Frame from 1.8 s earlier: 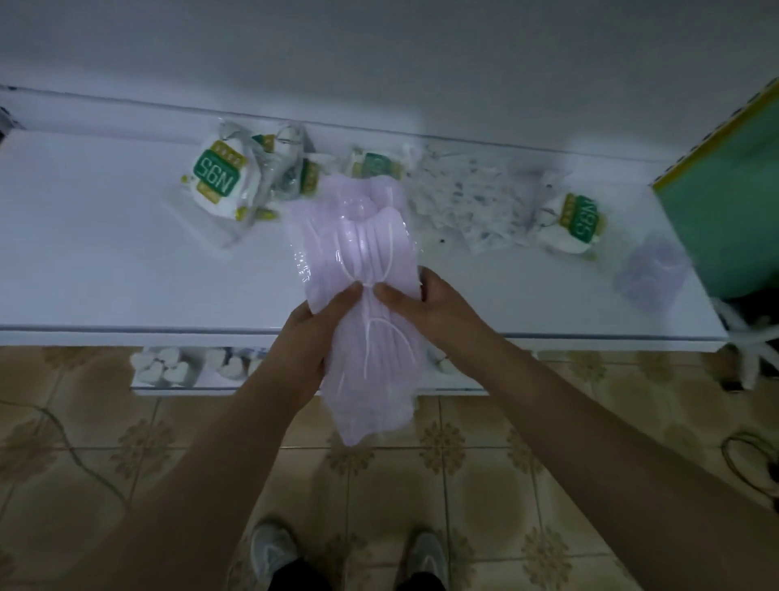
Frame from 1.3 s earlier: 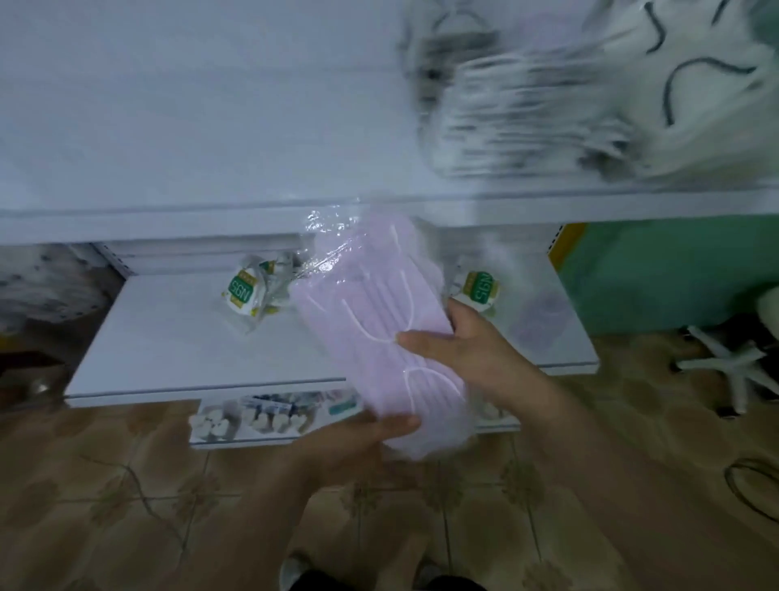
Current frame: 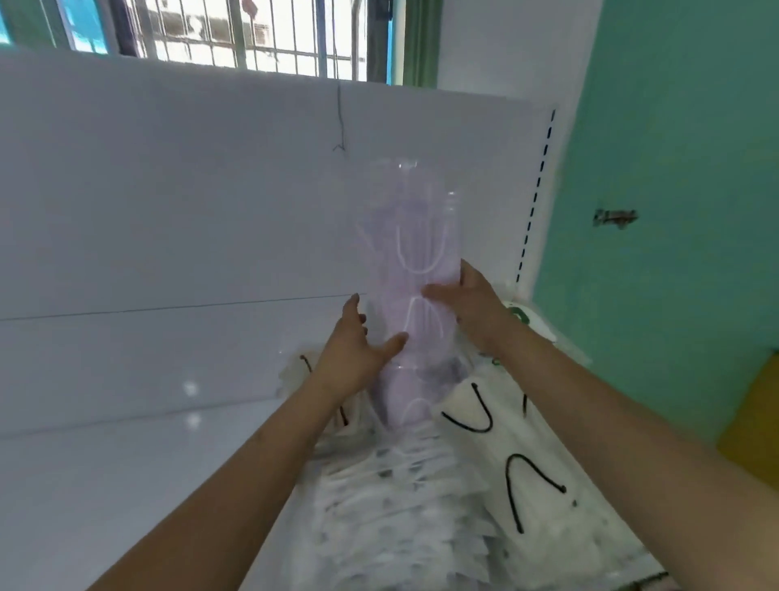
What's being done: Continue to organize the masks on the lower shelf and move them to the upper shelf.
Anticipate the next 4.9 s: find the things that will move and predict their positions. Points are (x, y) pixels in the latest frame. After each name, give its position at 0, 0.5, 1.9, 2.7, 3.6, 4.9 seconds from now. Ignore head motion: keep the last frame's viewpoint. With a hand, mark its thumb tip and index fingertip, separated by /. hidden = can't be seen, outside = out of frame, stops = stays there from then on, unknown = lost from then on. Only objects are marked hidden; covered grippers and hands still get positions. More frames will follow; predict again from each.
stack of purple mask packets: (411, 274) (412, 309) (406, 363) (406, 363) hidden hidden
N95 mask package: (398, 588) (398, 588) (398, 588) (398, 588) (398, 588) outside
left hand: (407, 333)/(362, 293) (481, 413)/(463, 353) (575, 444)/(546, 383) outside outside outside
right hand: (417, 290)/(422, 265) (413, 301)/(410, 289) (462, 323)/(449, 315) (629, 392)/(629, 363) outside outside

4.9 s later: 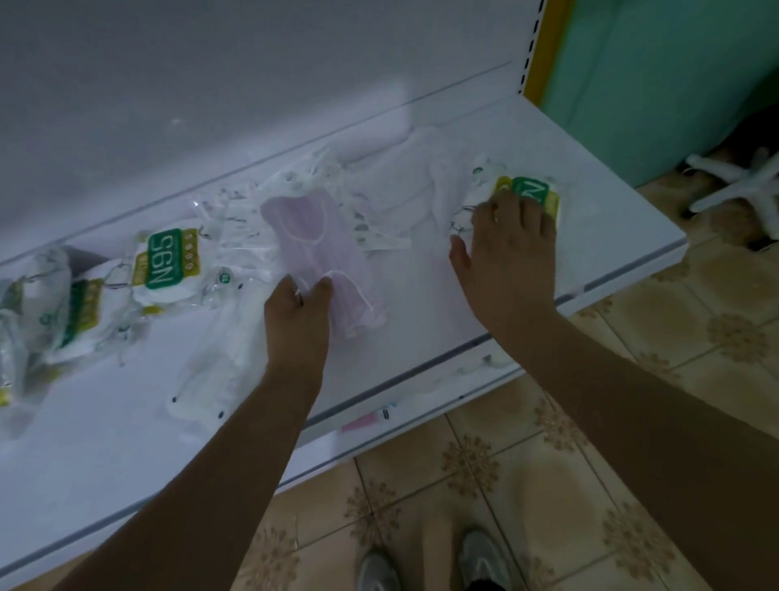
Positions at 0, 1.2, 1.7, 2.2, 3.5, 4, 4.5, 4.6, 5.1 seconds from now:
small bunch of purple mask packets: (321, 260) (369, 272) (363, 276) (351, 290) (122, 489) (90, 529) hidden hidden hidden
single purple mask packet: (420, 177) (420, 177) (420, 177) (495, 212) hidden hidden hidden hidden hidden
N95 mask package: (517, 201) (516, 208) (583, 184) hidden (555, 187) stops
white mask with black ear loops: (222, 359) (222, 359) (222, 359) (222, 359) (252, 358) (267, 350) stops
left hand: (326, 279)/(326, 284) (355, 277)/(351, 260) (357, 285)/(341, 266) (344, 305)/(345, 296) (101, 515)/(104, 485) (40, 561)/(58, 534) unknown
right hand: (463, 236)/(492, 215) (395, 220)/(426, 174) (489, 219)/(509, 166) (491, 134)/(495, 128) (244, 405)/(252, 391) (152, 394)/(208, 366) unknown

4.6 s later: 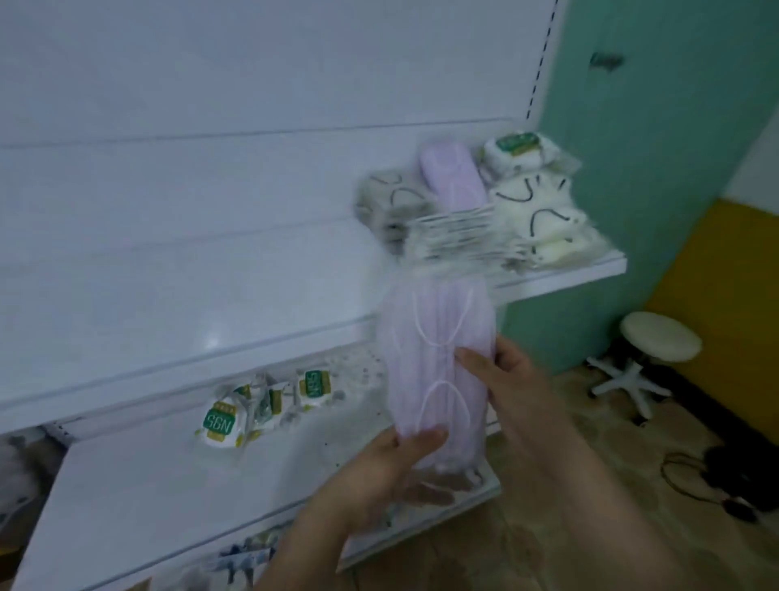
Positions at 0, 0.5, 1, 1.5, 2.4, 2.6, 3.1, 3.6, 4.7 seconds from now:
small bunch of purple mask packets: (438, 369) (535, 143) (454, 172) (467, 145) hidden hidden hidden hidden hidden
bunch of patterned white mask packets: (359, 363) (359, 363) (359, 363) (359, 363) (359, 363) (359, 363) (367, 370) (381, 396) (385, 401)
left hand: (449, 433)/(450, 433) (483, 192)/(472, 195) (474, 246)/(474, 225) (478, 275)/(484, 258) (355, 443)/(338, 423) (365, 440)/(349, 417) (362, 400)/(361, 390) (377, 396)/(374, 390) (357, 413)/(359, 411)
right hand: (455, 354)/(445, 340) (557, 155)/(555, 131) (468, 179)/(478, 169) (470, 138)/(480, 112) (389, 426)/(395, 406) (383, 422)/(386, 402) (392, 370)/(394, 364) (391, 407)/(384, 399) (413, 382)/(409, 382)

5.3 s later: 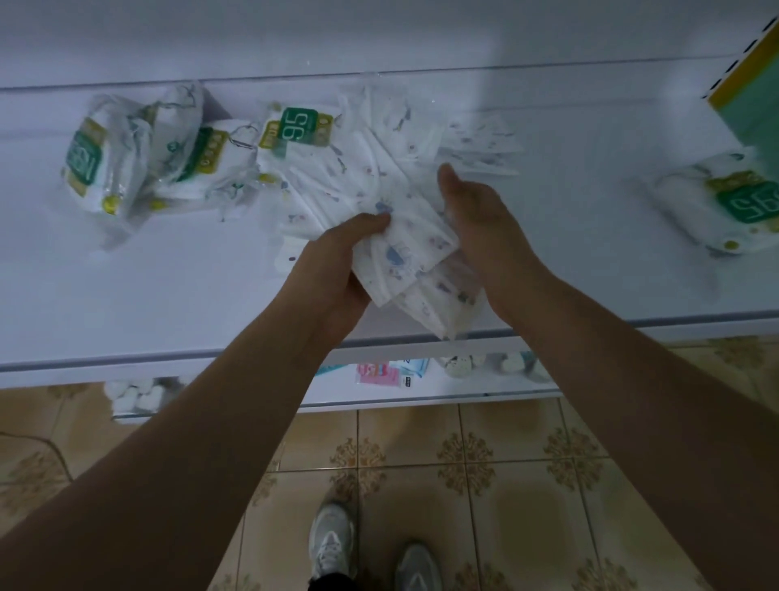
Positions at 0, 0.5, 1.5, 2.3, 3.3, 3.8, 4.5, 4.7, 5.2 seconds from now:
bunch of patterned white mask packets: (383, 213) (374, 218) (386, 100) (404, 147) (333, 186) (343, 180) (277, 224) (281, 238) (227, 266)
left hand: (393, 226)/(393, 199) (365, 244)/(380, 214) (406, 165)/(365, 120) (384, 183)/(336, 121) (349, 190)/(338, 172) (338, 160)/(356, 162) (283, 225)/(263, 216) (282, 240)/(273, 230) (248, 249)/(260, 246)
right hand: (436, 164)/(440, 184) (439, 181)/(443, 157) (492, 22)/(494, 25) (482, 60)/(462, 44) (446, 178)/(477, 116) (444, 142)/(453, 129) (361, 200)/(398, 135) (418, 166)/(422, 150) (246, 293)/(263, 229)

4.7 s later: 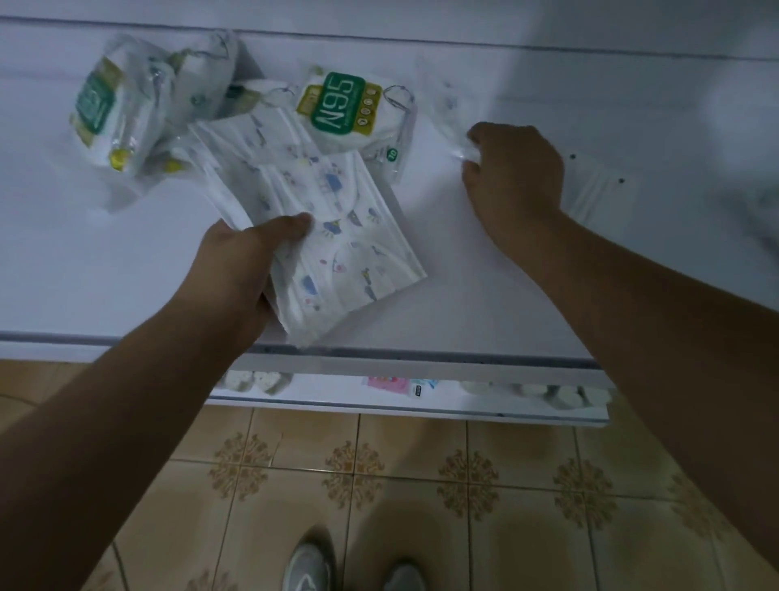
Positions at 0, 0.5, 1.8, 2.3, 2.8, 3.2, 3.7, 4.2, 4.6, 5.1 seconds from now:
bunch of patterned white mask packets: (310, 219) (255, 246) (177, 202) hidden hidden hidden hidden hidden hidden hidden
left hand: (312, 222)/(302, 209) (272, 227)/(285, 226) (182, 288)/(184, 213) unknown
right hand: (476, 153)/(482, 136) (267, 281)/(293, 205) (121, 217)/(156, 180) unknown

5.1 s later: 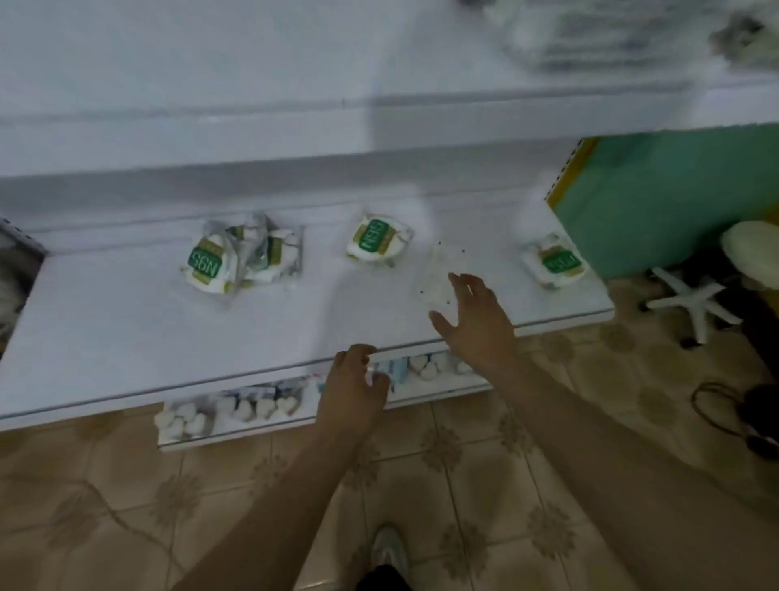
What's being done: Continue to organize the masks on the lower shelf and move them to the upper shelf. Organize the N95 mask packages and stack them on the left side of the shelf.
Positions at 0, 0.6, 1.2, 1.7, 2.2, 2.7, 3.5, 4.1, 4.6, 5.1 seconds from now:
white mask with black ear loops: (441, 274) (388, 326) (284, 328) (518, 37) outside outside hidden hidden hidden hidden
N95 mask package: (209, 261) (209, 261) (209, 261) (209, 261) (209, 261) (209, 261) (209, 261) (206, 269) (195, 329) (167, 329)
N95 mask package: (250, 241) (250, 241) (250, 241) (250, 241) (250, 241) (250, 241) (250, 241) (250, 241) (239, 249) (257, 255)
left hand: (380, 372)/(375, 349) (340, 347)/(347, 345) (248, 345)/(260, 338) (421, 6)/(416, 35) outside outside (228, 339)/(218, 314) (172, 341)/(168, 328) (153, 320)/(159, 322) (144, 351)/(144, 342)
right hand: (433, 306)/(455, 272) (395, 351)/(381, 339) (258, 314)/(276, 296) outside outside outside (296, 292)/(308, 280) (206, 300)/(209, 302) (202, 252)/(215, 258) (249, 256)/(250, 256)

